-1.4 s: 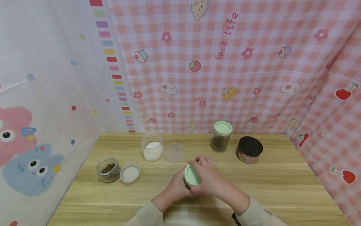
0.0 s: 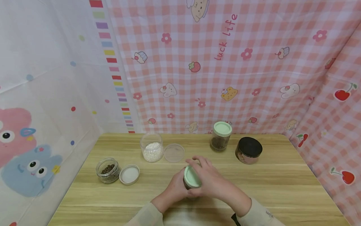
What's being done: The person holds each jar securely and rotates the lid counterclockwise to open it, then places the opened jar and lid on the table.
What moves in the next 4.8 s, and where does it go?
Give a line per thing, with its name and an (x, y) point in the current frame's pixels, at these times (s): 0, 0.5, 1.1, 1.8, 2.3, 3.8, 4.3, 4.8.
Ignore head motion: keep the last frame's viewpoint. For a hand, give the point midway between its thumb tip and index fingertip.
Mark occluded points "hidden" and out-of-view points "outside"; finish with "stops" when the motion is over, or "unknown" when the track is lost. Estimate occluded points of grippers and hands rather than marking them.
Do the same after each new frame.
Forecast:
mint green jar lid: (193, 176) (194, 175) (196, 174) (212, 167) (214, 178) (212, 190) stops
right hand: (186, 173) (188, 173) (192, 171) (208, 164) (210, 175) (212, 186) stops

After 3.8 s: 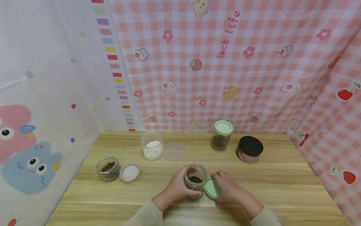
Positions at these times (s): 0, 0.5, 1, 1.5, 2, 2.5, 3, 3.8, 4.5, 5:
clear jar with dark contents: (195, 181) (195, 180) (195, 180) (187, 177) (173, 169) (163, 165) (161, 163) stops
mint green jar lid: (213, 188) (213, 188) (212, 188) (206, 185) (191, 176) (182, 170) (180, 168) stops
right hand: (212, 185) (210, 186) (210, 185) (203, 182) (190, 173) (181, 167) (179, 166) (182, 166) (219, 164) (231, 139)

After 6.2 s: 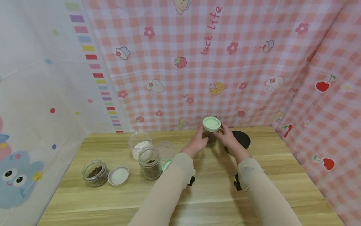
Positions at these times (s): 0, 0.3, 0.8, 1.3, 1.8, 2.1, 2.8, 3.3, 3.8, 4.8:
clear jar with dark contents: (210, 136) (210, 136) (208, 143) (205, 151) (204, 160) (202, 165) (195, 177) (192, 181) (189, 185) (187, 188)
mint green jar lid: (212, 124) (211, 124) (209, 131) (206, 139) (205, 148) (203, 154) (196, 165) (193, 170) (190, 175) (189, 177)
left hand: (203, 129) (203, 130) (200, 136) (197, 145) (196, 153) (195, 158) (191, 170) (193, 173) (191, 179) (189, 182)
right hand: (214, 125) (213, 126) (210, 133) (206, 142) (206, 150) (205, 156) (199, 167) (195, 171) (193, 177) (188, 173)

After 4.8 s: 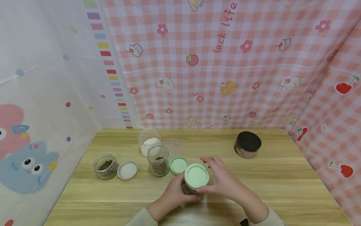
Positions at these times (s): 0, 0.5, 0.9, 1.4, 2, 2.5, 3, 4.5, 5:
right hand: (196, 171) (189, 172) (188, 171) (188, 171) (185, 174) (187, 174) (185, 170) (184, 181) (187, 173)

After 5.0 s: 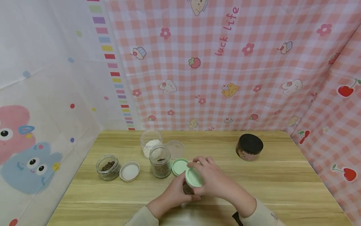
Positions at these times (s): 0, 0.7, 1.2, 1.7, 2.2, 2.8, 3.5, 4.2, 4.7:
right hand: (189, 174) (187, 172) (186, 183) (188, 175) (185, 177) (191, 181) (188, 177) (188, 176) (185, 172)

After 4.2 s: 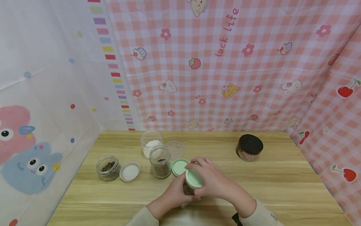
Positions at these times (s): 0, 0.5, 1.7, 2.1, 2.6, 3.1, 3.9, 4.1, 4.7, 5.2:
clear jar with dark contents: (193, 188) (193, 187) (195, 183) (197, 183) (196, 183) (197, 183) (196, 183) (197, 183) (196, 183) (200, 182)
mint green jar lid: (196, 177) (196, 176) (207, 169) (217, 172) (213, 185) (214, 188) (215, 191) (215, 191) (214, 191) (218, 189)
right hand: (188, 176) (186, 173) (201, 166) (212, 169) (210, 181) (210, 183) (212, 187) (211, 187) (210, 187) (214, 187)

